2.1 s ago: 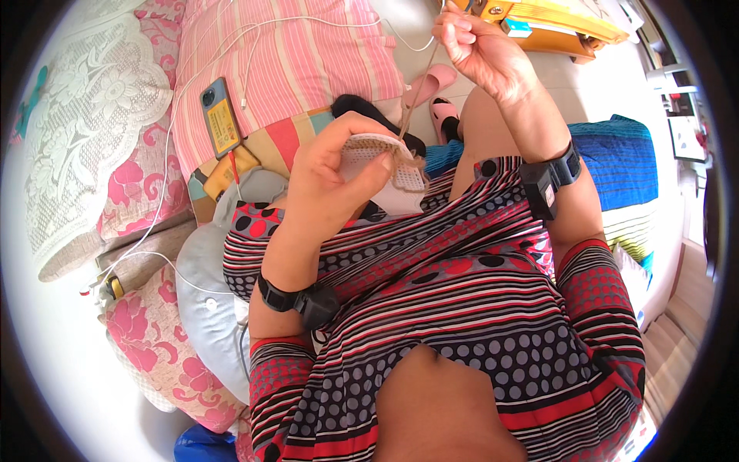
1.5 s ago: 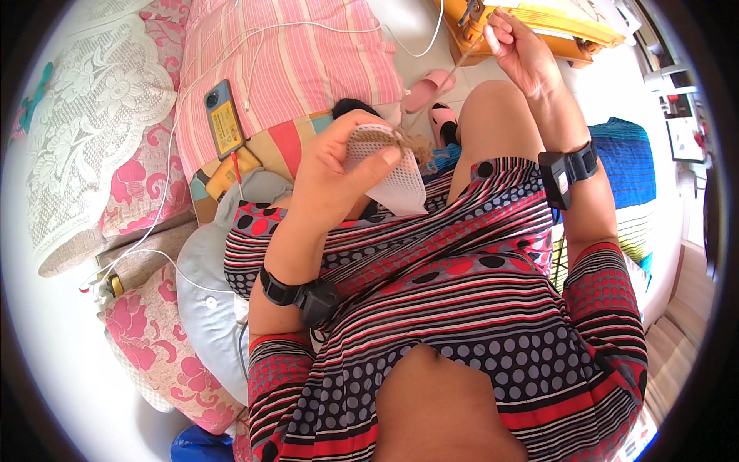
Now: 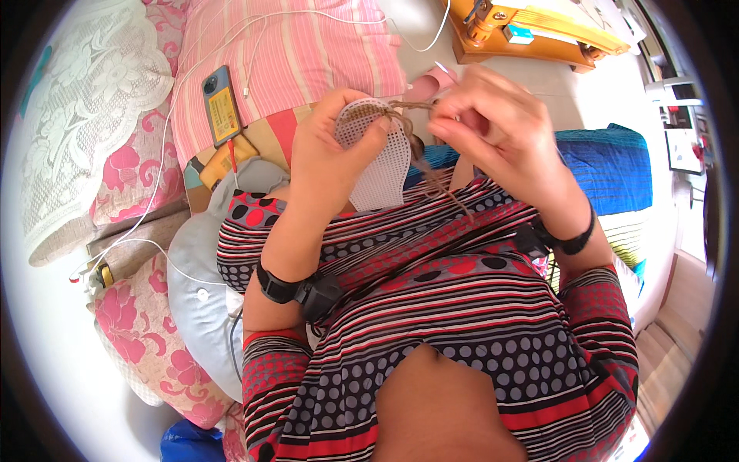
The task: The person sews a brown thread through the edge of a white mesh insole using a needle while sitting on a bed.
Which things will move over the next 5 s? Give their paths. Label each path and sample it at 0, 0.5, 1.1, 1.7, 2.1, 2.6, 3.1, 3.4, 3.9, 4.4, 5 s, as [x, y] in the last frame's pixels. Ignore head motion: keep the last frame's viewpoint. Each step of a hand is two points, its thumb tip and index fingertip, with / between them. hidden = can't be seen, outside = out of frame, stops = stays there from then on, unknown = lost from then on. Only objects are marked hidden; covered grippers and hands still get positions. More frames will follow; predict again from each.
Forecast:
white mesh insole: [381, 159] [383, 163] [391, 154] [392, 155] [391, 161] [394, 157] [401, 151] [405, 152] [422, 154] [416, 158] [405, 160]
brown thread with needle: [418, 127] [407, 118] [424, 110] [410, 123] [412, 123] [398, 118] [432, 110] [427, 108] [454, 117] [443, 115] [434, 108]
left hand: [385, 122]/[380, 114] [395, 131]/[391, 116] [387, 124]/[379, 99] [395, 124]/[384, 115] [397, 131]/[391, 124] [385, 121]/[387, 117] [398, 117]/[398, 114] [410, 114]/[408, 113] [440, 112]/[434, 107] [427, 121]/[431, 110] [419, 121]/[422, 110]
right hand: [437, 144]/[453, 127] [415, 131]/[425, 132] [428, 86]/[414, 101] [404, 101]/[399, 107] [403, 100]/[405, 114] [406, 124]/[402, 124] [423, 89]/[433, 99] [435, 95]/[448, 95] [459, 114]/[462, 107] [452, 124]/[457, 113] [449, 109]/[448, 98]

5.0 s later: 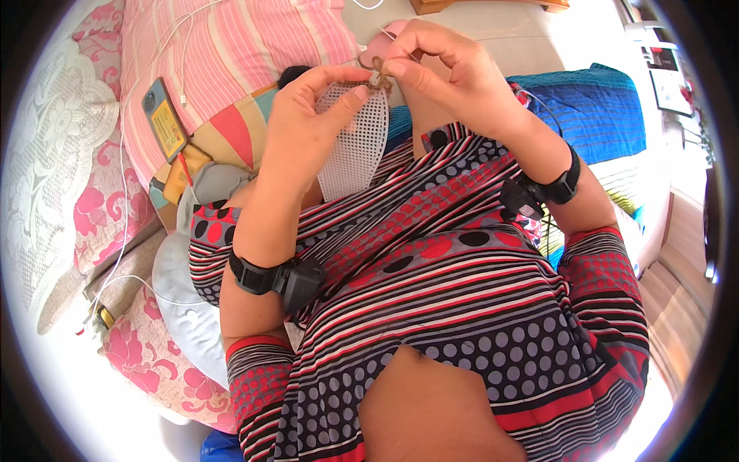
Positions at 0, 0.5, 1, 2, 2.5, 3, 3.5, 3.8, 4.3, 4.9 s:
white mesh insole: [356, 141] [353, 140] [351, 137] [493, 153] [468, 99] [464, 103] [484, 97] [484, 100] [485, 97] [491, 100]
brown thread with needle: [379, 74] [373, 80] [372, 71] [539, 157] [523, 89] [506, 81] [523, 84] [530, 88] [568, 97] [564, 74]
left hand: [364, 93]/[367, 78] [368, 95]/[368, 81] [359, 88]/[360, 76] [525, 95]/[529, 74] [499, 53]/[502, 44] [486, 61]/[484, 55] [498, 88]/[498, 69] [494, 90]/[500, 72] [491, 90]/[501, 74] [501, 79]/[503, 76]
right hand: [397, 72]/[395, 58] [390, 85]/[387, 73] [387, 68]/[390, 58] [648, 125]/[637, 106] [541, 126]/[525, 127] [513, 105]/[510, 96] [540, 70]/[528, 77] [545, 85]/[543, 93] [606, 109]/[583, 114] unknown

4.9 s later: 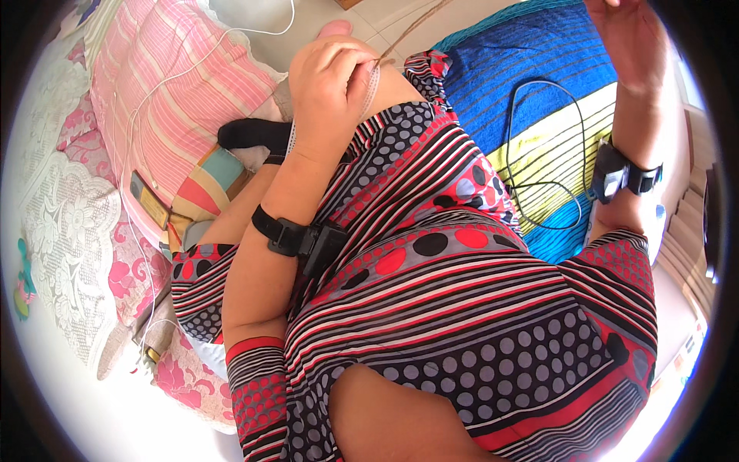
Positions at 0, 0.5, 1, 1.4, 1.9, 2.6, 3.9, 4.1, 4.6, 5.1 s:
white mesh insole: [364, 97] [354, 107] [346, 106] [353, 105] [355, 96] [355, 95] [363, 92] [361, 94] [355, 89] [350, 92]
brown thread with needle: [416, 25] [392, 52] [370, 51] [397, 43] [376, 65] [393, 66] [415, 79] [377, 64] [364, 27] [374, 67]
left hand: [369, 67]/[364, 64] [353, 70]/[359, 66] [346, 56]/[348, 55] [360, 58]/[362, 58] [317, 36]/[335, 45] [315, 42]/[330, 44] [336, 53]/[311, 21] [336, 55]/[308, 21] [341, 51]/[273, 24] [295, 46]/[258, 35]

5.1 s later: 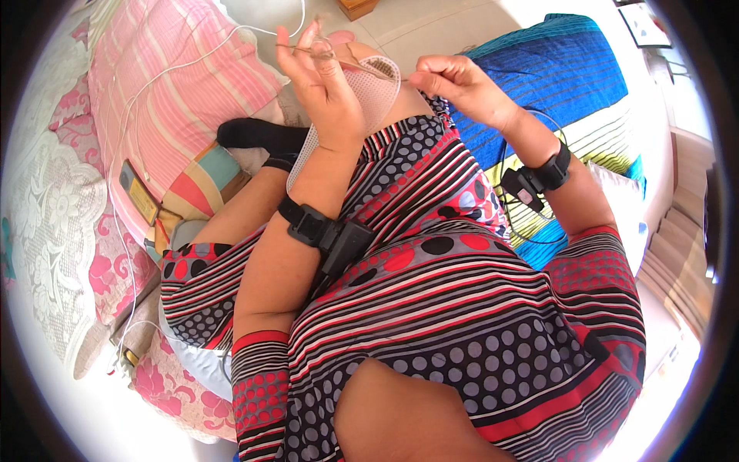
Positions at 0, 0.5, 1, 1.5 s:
brown thread with needle: [395, 79] [441, 72] [502, 83] [503, 117]
left hand: [324, 47]/[284, 30] [314, 53]/[286, 32] [357, 62]/[359, 60] [384, 75]/[372, 63]
right hand: [414, 79]/[427, 94] [487, 68]/[502, 76] [602, 97]/[606, 107] [615, 157]/[618, 165]

